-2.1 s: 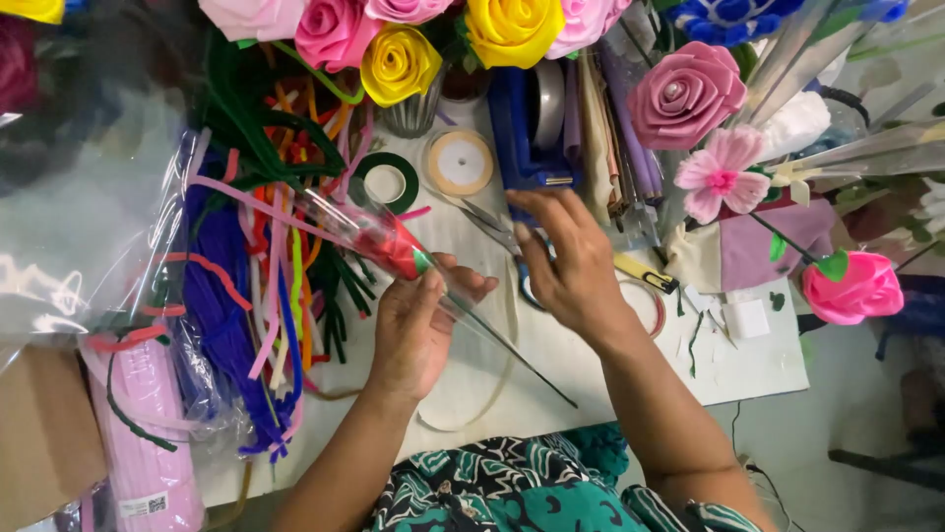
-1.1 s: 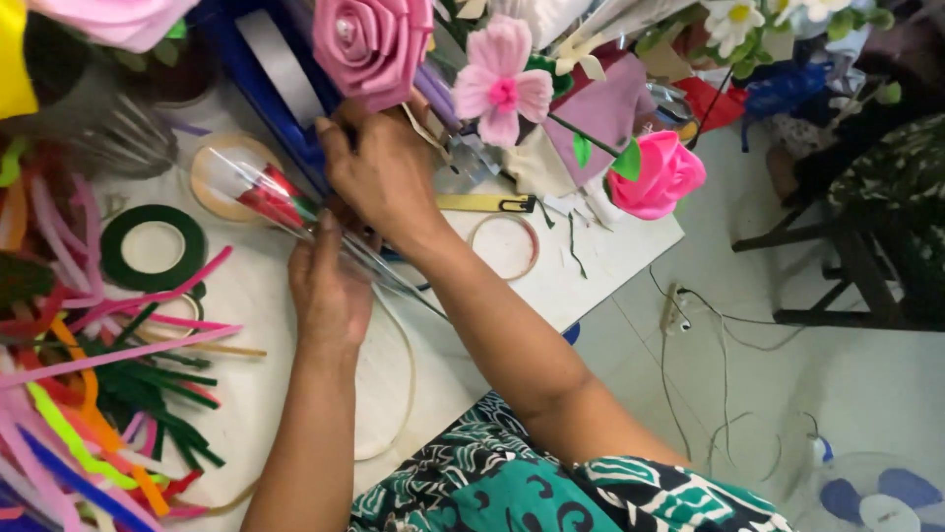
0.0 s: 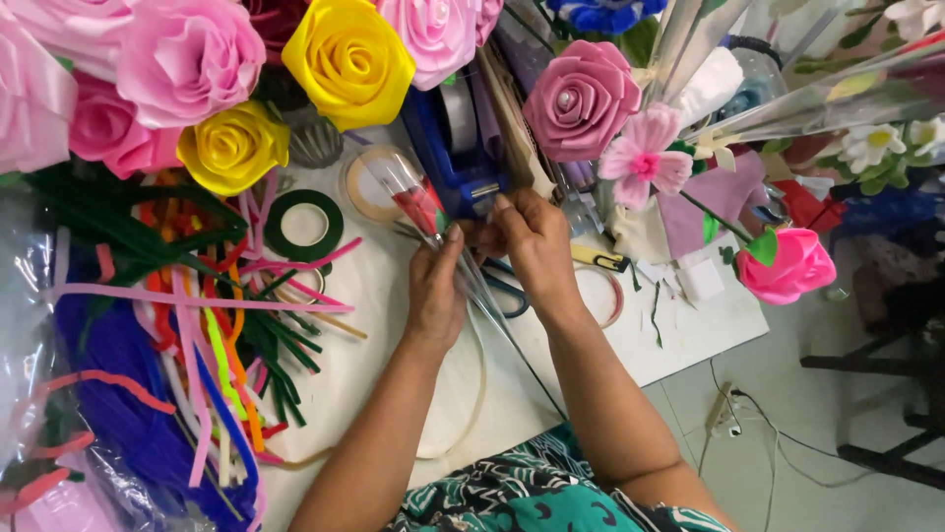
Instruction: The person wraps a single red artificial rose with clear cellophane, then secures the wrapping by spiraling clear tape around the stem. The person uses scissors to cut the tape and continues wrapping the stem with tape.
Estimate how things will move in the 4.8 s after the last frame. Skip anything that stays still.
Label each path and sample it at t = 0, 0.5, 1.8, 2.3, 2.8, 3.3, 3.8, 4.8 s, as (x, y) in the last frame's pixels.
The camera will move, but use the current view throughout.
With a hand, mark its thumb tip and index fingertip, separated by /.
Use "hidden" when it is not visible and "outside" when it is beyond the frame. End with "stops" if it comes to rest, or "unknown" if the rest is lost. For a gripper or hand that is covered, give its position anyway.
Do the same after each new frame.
red artificial rose in clear cellophane: (447, 248) (445, 228) (394, 268) (396, 266) (392, 265) (385, 272) (380, 279) (222, 375)
left hand: (461, 221)/(470, 226) (456, 223)/(466, 219) (392, 251)/(406, 245) (392, 251)/(406, 244) (392, 253)/(410, 243) (386, 266)/(406, 237) (401, 303)/(388, 272) (281, 399)/(253, 344)
right hand: (495, 202)/(483, 222) (484, 199)/(475, 205) (502, 206)/(491, 220) (499, 209)/(496, 223) (505, 238)/(514, 253) (472, 346)/(479, 319) (435, 329)/(453, 277) (467, 336)/(470, 290)

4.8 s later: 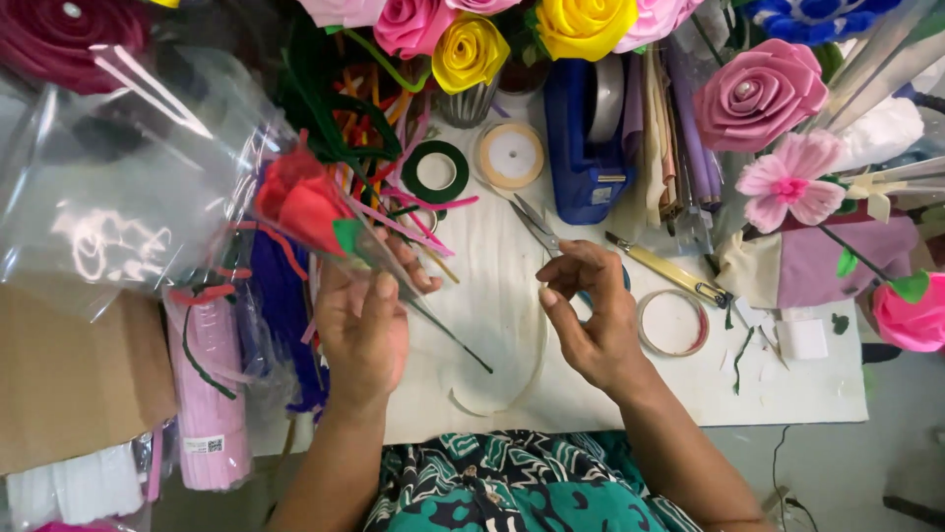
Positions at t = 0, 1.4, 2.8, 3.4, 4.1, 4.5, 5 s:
red artificial rose in clear cellophane: (354, 244) (508, 302) (506, 309) stops
left hand: (391, 278)/(381, 230) (497, 338)/(504, 330) (492, 330)/(516, 312) (502, 342)/(526, 333) (506, 348)/(526, 339) (514, 357)/(530, 335) (506, 359)/(504, 305)
right hand: (550, 289)/(566, 248) (537, 366)/(521, 367) (537, 334)/(530, 334) (529, 324)/(521, 324) (528, 306)/(514, 303) (511, 307)/(508, 265) (493, 295)/(514, 219)

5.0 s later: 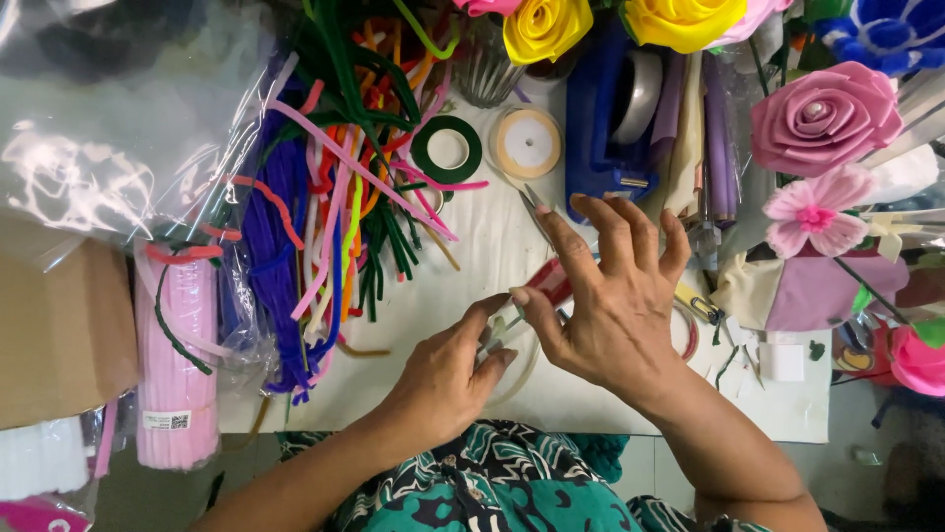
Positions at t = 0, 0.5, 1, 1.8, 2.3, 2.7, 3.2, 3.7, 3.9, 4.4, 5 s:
red artificial rose in clear cellophane: (520, 306) (500, 321) (320, 197) (378, 199) (411, 211) (499, 253) (511, 222) (503, 222) (504, 218) (514, 225) (518, 209)
blue-handled scissors: (543, 222) (543, 222) (543, 222) (543, 222) (543, 222) (588, 263) (601, 273) (582, 238) stops
thin white tape roll with red core: (670, 331) (670, 331) (670, 331) (670, 331) (670, 331) (670, 331) (670, 331) (670, 331) (667, 332) (600, 331) (544, 338)
left hand: (510, 354)/(511, 297) (502, 382)/(503, 295) (355, 187)/(361, 148) (495, 335)/(502, 288) (465, 337)/(469, 301) (465, 370)/(469, 331) (485, 322)/(486, 297) (494, 290)/(496, 265) (499, 287)/(493, 253) (507, 307)/(493, 249) (553, 336)/(540, 315)
right hand: (512, 287)/(544, 209) (625, 385)/(633, 305) (489, 342)/(462, 312) (504, 370)/(492, 384) (571, 301)/(575, 274) (588, 298)/(591, 254) (622, 316)/(619, 269) (624, 291)/(632, 277) (664, 345)/(672, 339) (635, 353)/(620, 349) (578, 351)/(562, 353)

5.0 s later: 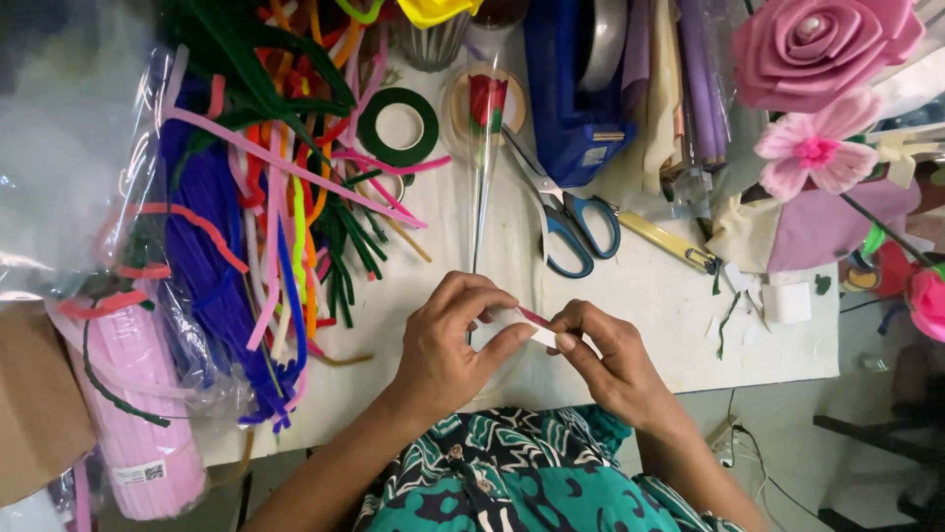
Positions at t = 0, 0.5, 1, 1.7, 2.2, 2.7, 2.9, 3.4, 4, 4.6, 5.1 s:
red artificial rose in clear cellophane: (481, 185) (481, 185) (481, 185) (481, 185) (482, 202) (473, 201) (477, 200) (481, 201) (477, 197) (472, 187) (464, 174)
thin white tape roll with red core: (524, 325) (518, 329) (527, 323) (525, 306) hidden hidden hidden hidden (505, 266) (499, 260) (492, 261)
left hand: (530, 327)/(515, 305) (488, 327)/(486, 316) (499, 316)/(503, 317) (471, 273)/(489, 285) (482, 282)/(467, 236) (473, 295)/(467, 246) (481, 301)/(473, 252) (486, 307)/(477, 258) (462, 291)/(438, 239) (450, 265)/(441, 234) (446, 262)/(434, 232)
right hand: (561, 337)/(545, 340) (544, 345)/(535, 347) (543, 339)/(521, 292) (530, 303)/(522, 305) (530, 275)/(526, 275) (499, 266)/(508, 269) (500, 268)/(508, 271) (501, 268)/(503, 268) (504, 278)/(488, 256) (501, 273)/(490, 263) (502, 284)/(486, 276)

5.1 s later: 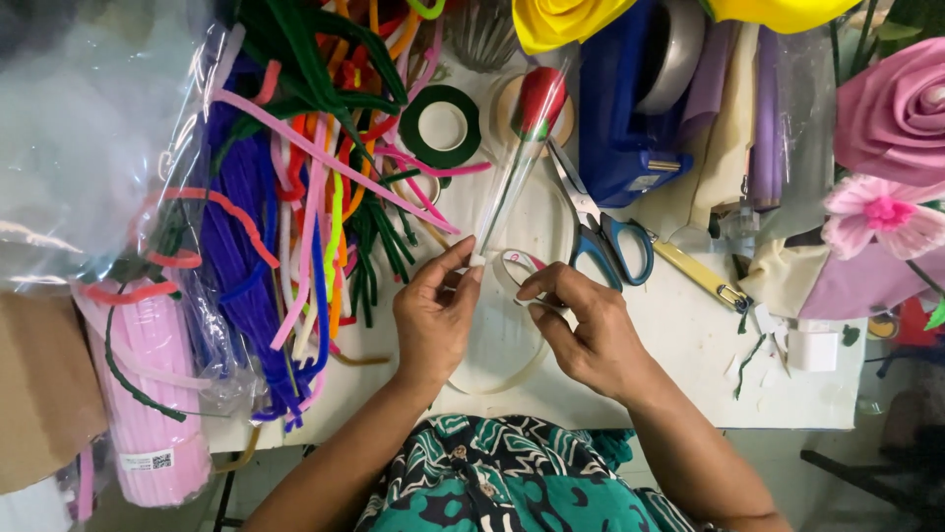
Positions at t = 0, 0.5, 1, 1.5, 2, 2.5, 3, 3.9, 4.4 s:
red artificial rose in clear cellophane: (508, 185) (493, 197) (492, 186) (498, 191) (536, 190) stops
blue-handled scissors: (592, 222) (592, 222) (592, 222) (589, 234) (609, 386) (543, 362) (528, 351) (530, 355) (533, 348)
thin white tape roll with red core: (527, 278) (518, 290) (517, 283) (517, 283) (562, 265) (560, 263) (568, 263) (572, 262) (564, 261)
left hand: (476, 272)/(467, 239) (466, 274)/(460, 239) (468, 272)/(456, 233) (480, 279)/(466, 236) (526, 262)/(513, 225) (521, 261)/(507, 225) stops
right hand: (537, 304)/(522, 295) (521, 329)/(511, 319) (585, 298)/(584, 283) (598, 283)/(626, 261) (627, 434)/(598, 421) (551, 384)/(523, 393) (526, 373)/(503, 374) (526, 379)/(510, 389) (534, 377)/(506, 404)

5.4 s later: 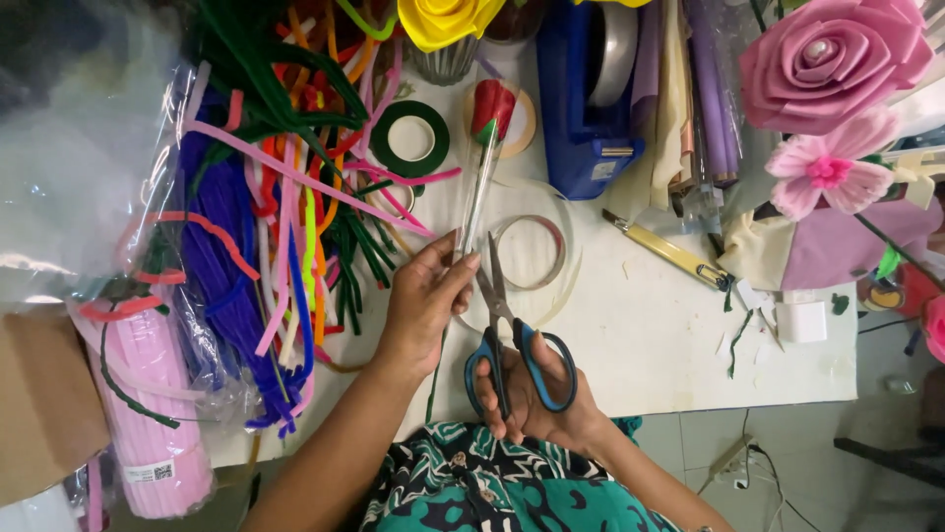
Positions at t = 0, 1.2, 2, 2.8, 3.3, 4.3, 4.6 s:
red artificial rose in clear cellophane: (475, 192) (464, 210) (488, 205) (496, 215) (505, 210) (507, 201) (506, 198)
blue-handled scissors: (505, 322) (555, 269) (563, 255) stops
left hand: (477, 257)/(475, 236) (438, 279)/(447, 248) (465, 280)/(473, 245) (463, 288)/(467, 255) (463, 286)/(466, 253) (468, 284)/(472, 249) (470, 283)/(471, 247)
right hand: (536, 336)/(481, 376) (562, 304)/(586, 272) (546, 292)/(542, 277) (474, 281)/(477, 294) (486, 280)/(482, 291) (485, 275)/(481, 288) (492, 273)/(498, 287)

